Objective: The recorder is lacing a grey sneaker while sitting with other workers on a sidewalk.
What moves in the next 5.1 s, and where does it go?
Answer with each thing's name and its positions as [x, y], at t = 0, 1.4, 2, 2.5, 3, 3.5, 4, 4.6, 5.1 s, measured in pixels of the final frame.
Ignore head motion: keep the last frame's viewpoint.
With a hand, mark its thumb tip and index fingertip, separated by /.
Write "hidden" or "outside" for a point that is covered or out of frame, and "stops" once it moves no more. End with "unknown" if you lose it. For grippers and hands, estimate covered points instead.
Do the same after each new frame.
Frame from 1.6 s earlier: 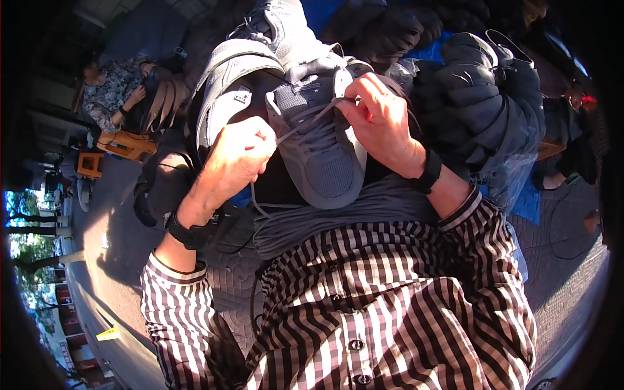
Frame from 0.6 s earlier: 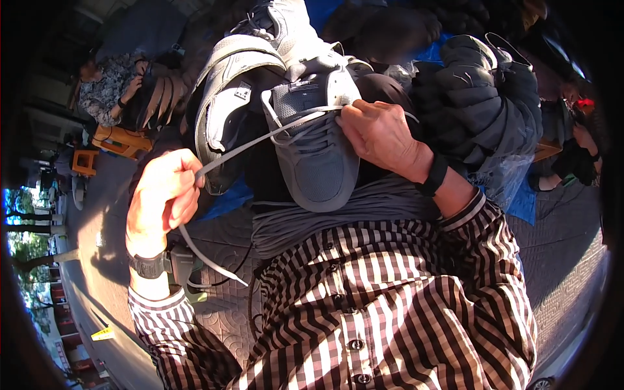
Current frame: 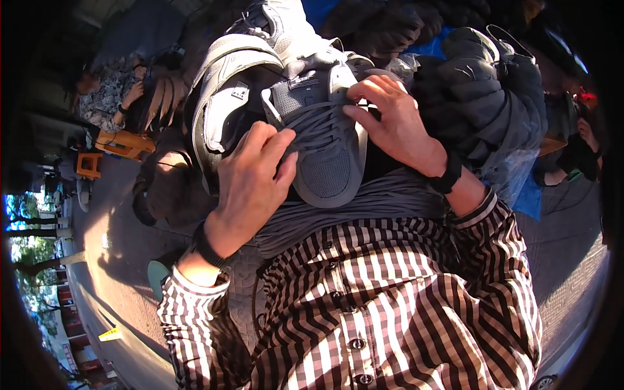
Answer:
grey shoelace: [315, 119] [329, 124] [324, 114] [339, 91] [296, 91] [251, 135] [315, 119] [321, 118] [325, 122]
left hand: [286, 153]/[290, 138] [294, 144]/[293, 137] [289, 128]/[292, 111] [279, 90]/[288, 81] unknown
right hand: [351, 110]/[358, 100] [362, 102]/[366, 99] [411, 68]/[418, 68] [516, 33]/[506, 36] unknown

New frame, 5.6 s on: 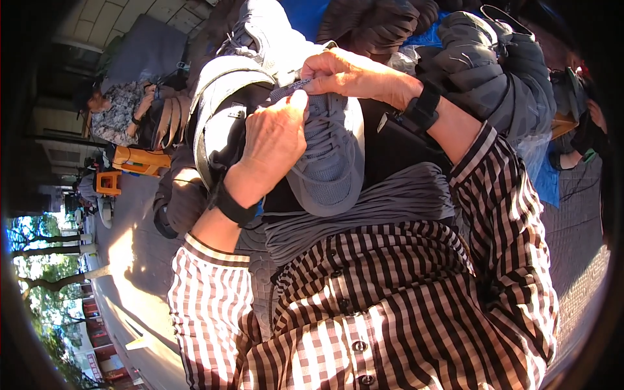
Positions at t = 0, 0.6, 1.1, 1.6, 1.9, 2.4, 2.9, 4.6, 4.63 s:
grey shoelace: [320, 133] [314, 134] [314, 139] [314, 138] [325, 116] [314, 121] stops
left hand: [298, 116]/[300, 111] [301, 118]/[304, 90] [304, 118]/[310, 95] [310, 114]/[307, 100] [311, 111]/[306, 101] [300, 143]/[285, 139] [304, 132]/[296, 137] [289, 125]/[292, 136] [290, 125]/[294, 135]
right hand: [303, 91]/[308, 92] [305, 96]/[306, 90] [327, 123]/[326, 112] [339, 112]/[346, 106] [456, 78]/[457, 80] [395, 103]/[395, 97] [359, 104]/[365, 109] [352, 122]/[360, 142] [352, 122]/[359, 141]

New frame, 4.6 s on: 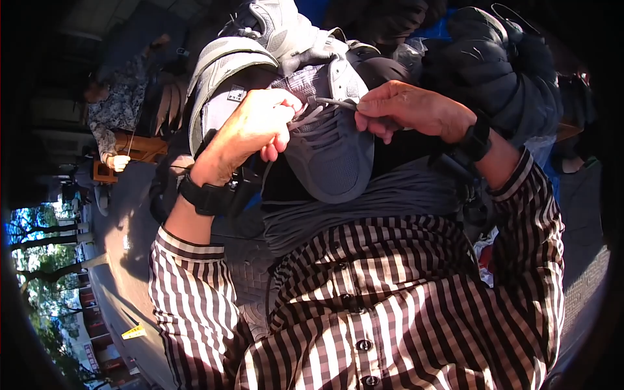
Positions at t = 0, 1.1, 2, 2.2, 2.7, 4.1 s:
grey shoelace: [322, 106] [325, 110] [322, 104] [245, 139] [234, 117] [325, 120]
left hand: [293, 108]/[296, 119] [299, 107]/[293, 103] [274, 151]/[274, 143] [210, 160]/[215, 148] [27, 230]/[30, 181] [303, 75]/[307, 74]
right hand: [358, 108]/[365, 129] [365, 67]/[359, 55] [389, 88]/[387, 80] [255, 130]/[251, 111] [31, 222]/[65, 208] [331, 98]/[333, 94]

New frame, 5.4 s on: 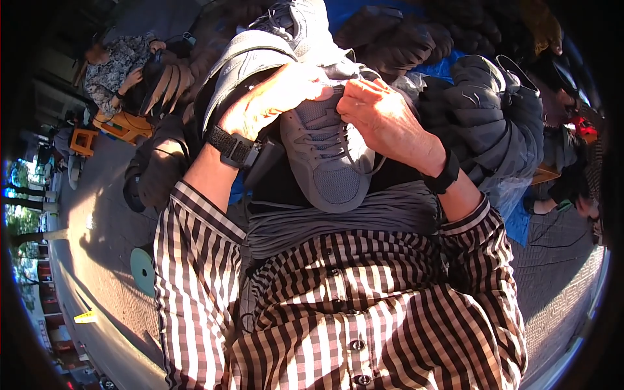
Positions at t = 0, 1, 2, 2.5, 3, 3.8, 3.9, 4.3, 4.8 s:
grey sneaker: [326, 145] [332, 145] [327, 147] [324, 148] [329, 147] [338, 149] [338, 149] [360, 139] [333, 140]
grey shoelace: [336, 135] [341, 133] [335, 136] [331, 138] [329, 135] [340, 132] [338, 133] [336, 127] [332, 117]
left hand: [329, 91]/[327, 86] [330, 93]/[326, 91] [334, 93]/[326, 93] [329, 95]/[334, 87] [406, 142]/[403, 142] [349, 76]/[349, 61] [347, 77]/[345, 57] [332, 96]/[329, 67] [296, 151]/[294, 148]
right hand: [357, 116]/[354, 116] [355, 120]/[357, 115] [359, 120]/[352, 116] [345, 118]/[338, 115] [339, 109]/[334, 105] [351, 119]/[337, 103] [342, 120]/[328, 104] [304, 201]/[295, 193] [380, 165]/[382, 162]

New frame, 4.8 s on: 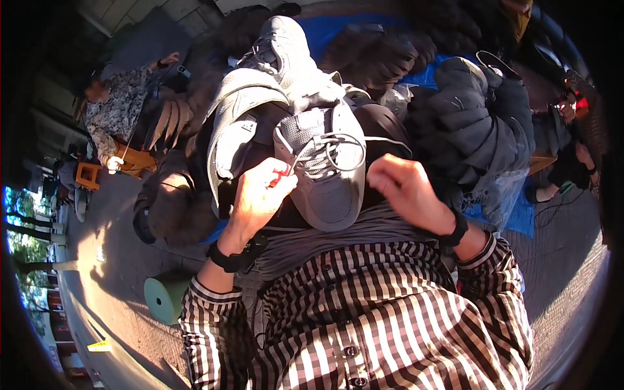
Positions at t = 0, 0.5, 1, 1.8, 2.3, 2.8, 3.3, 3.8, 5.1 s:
grey shoelace: [322, 143] [320, 142] [315, 148] [302, 156] [293, 163] [313, 148] stops
left hand: [292, 179]/[290, 176] [280, 173]/[284, 175] [263, 179]/[269, 181] [229, 219]/[232, 223] [195, 238]/[198, 240] [241, 255]/[241, 248] [285, 192]/[290, 190] [286, 171]/[292, 180] [270, 161]/[270, 162]
right hand: [370, 182]/[372, 179] [362, 150]/[358, 155] [347, 160]/[343, 154] [338, 150]/[331, 143] [336, 149]/[327, 143] [375, 148]/[372, 146] [366, 143]/[363, 137] [353, 146]/[355, 143] [360, 133]/[354, 124]

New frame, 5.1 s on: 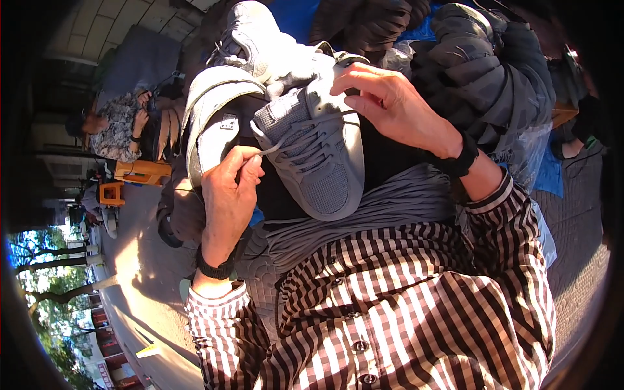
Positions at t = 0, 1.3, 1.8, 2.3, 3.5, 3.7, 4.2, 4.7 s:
left hand: [256, 155]/[258, 155] [258, 157]/[258, 150] [251, 154]/[251, 150] [251, 157]/[249, 156] [242, 154]/[243, 149] [244, 162]/[248, 152] [249, 169]/[244, 159] [255, 214]/[249, 213]
right hand: [349, 105]/[340, 96] [329, 127]/[320, 119] [336, 119]/[328, 117] [336, 120]/[325, 109] [364, 117]/[368, 121] [372, 120]/[372, 115] [409, 103]/[410, 101] [450, 109]/[449, 107]

